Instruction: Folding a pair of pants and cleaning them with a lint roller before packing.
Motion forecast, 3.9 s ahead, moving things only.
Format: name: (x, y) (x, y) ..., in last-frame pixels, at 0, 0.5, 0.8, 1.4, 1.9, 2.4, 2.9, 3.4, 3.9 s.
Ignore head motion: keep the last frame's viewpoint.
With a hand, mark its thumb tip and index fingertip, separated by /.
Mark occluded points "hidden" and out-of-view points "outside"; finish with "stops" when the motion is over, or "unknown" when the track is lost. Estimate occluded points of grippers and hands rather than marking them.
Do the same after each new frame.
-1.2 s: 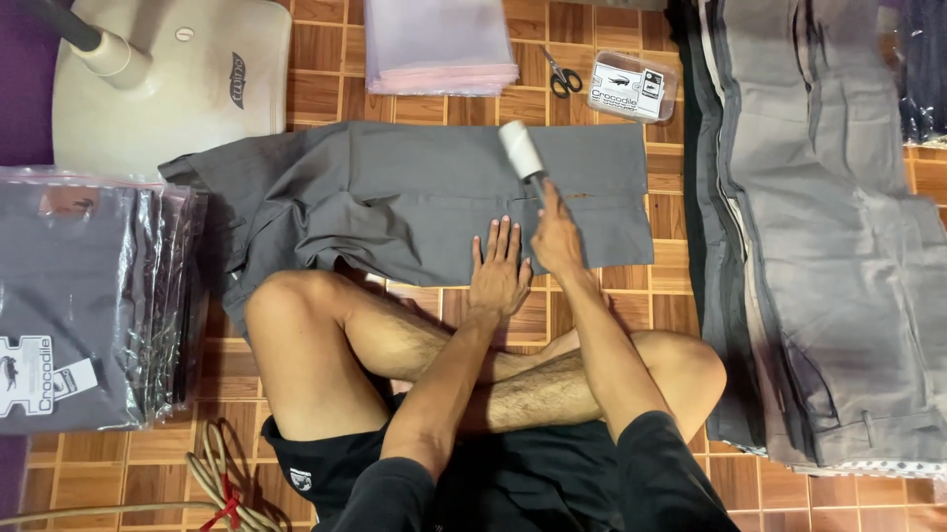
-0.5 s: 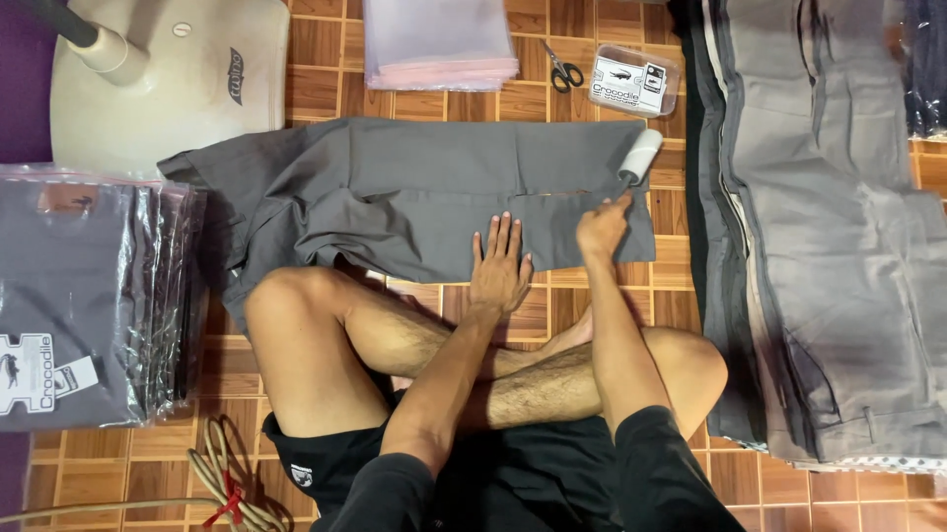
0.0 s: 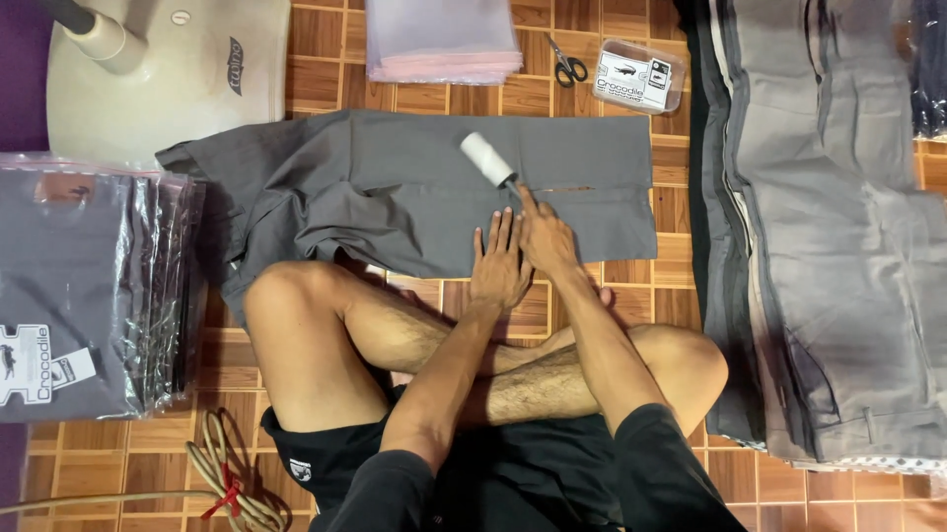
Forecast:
white lint roller with gray handle: (497, 168) (630, 160) (493, 178) (621, 151) (533, 150) (554, 147) (553, 152) (540, 175) (647, 183)
right hand: (526, 215)/(520, 184) (600, 206)/(622, 187) (533, 220)/(525, 191) (596, 195)/(608, 193) (561, 198)/(567, 192) (558, 204)/(564, 203) (575, 203)/(580, 204) (555, 235)/(567, 223) (612, 232)/(619, 241)

